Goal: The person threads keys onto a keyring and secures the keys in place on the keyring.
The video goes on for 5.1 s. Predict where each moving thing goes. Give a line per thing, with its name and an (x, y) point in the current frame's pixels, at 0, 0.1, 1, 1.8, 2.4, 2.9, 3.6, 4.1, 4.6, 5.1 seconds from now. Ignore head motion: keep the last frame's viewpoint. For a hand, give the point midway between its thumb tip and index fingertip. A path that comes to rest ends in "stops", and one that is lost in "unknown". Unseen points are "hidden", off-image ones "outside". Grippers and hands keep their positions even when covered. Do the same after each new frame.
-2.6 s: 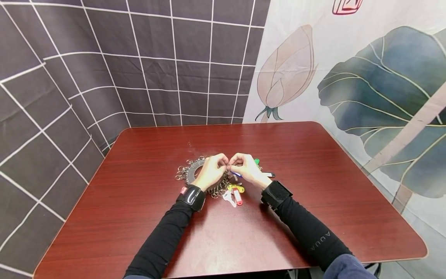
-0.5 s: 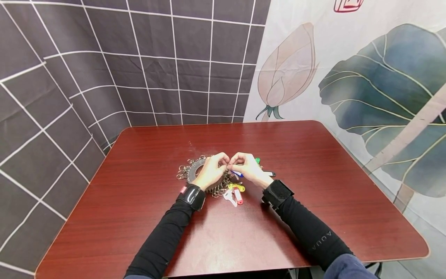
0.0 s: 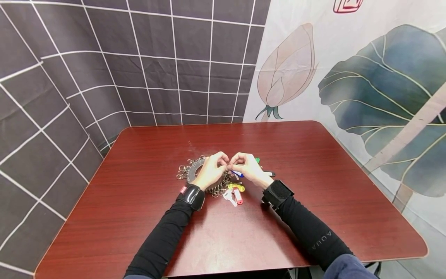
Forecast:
key with blue tag: (238, 174) (236, 174) (241, 163) (231, 190) stops
key with black tag: (269, 174) (269, 174) hidden hidden hidden (249, 167) (244, 175) (243, 175) (240, 176) (235, 178)
left hand: (230, 165) (229, 165) (228, 164) (236, 175) (231, 175) (233, 169) (233, 168) (232, 165) stops
right hand: (232, 166) (232, 166) (240, 163) (248, 169) (259, 173) (251, 158) (235, 169) (233, 169) stops

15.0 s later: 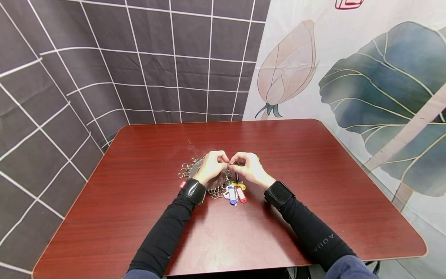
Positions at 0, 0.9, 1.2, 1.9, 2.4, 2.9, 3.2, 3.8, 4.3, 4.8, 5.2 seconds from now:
key with black tag: (237, 177) (238, 177) (240, 177) (240, 177) (244, 176) (247, 174) (247, 175) (247, 175) (247, 176) (247, 186) (247, 186)
right hand: (233, 166) (234, 165) (235, 166) (236, 165) (238, 166) (243, 163) (243, 163) (243, 163) (243, 166) (256, 161) (266, 163)

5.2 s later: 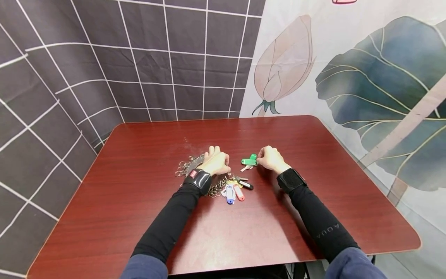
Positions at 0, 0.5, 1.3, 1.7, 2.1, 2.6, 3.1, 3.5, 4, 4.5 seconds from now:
key with green tag: (249, 161) (252, 160) hidden hidden (243, 170) (241, 172) (240, 172) (238, 175) (235, 175) (239, 172)
left hand: (230, 170) (230, 170) (230, 162) stops
right hand: (263, 161) (261, 155) (238, 163) (232, 165) stops

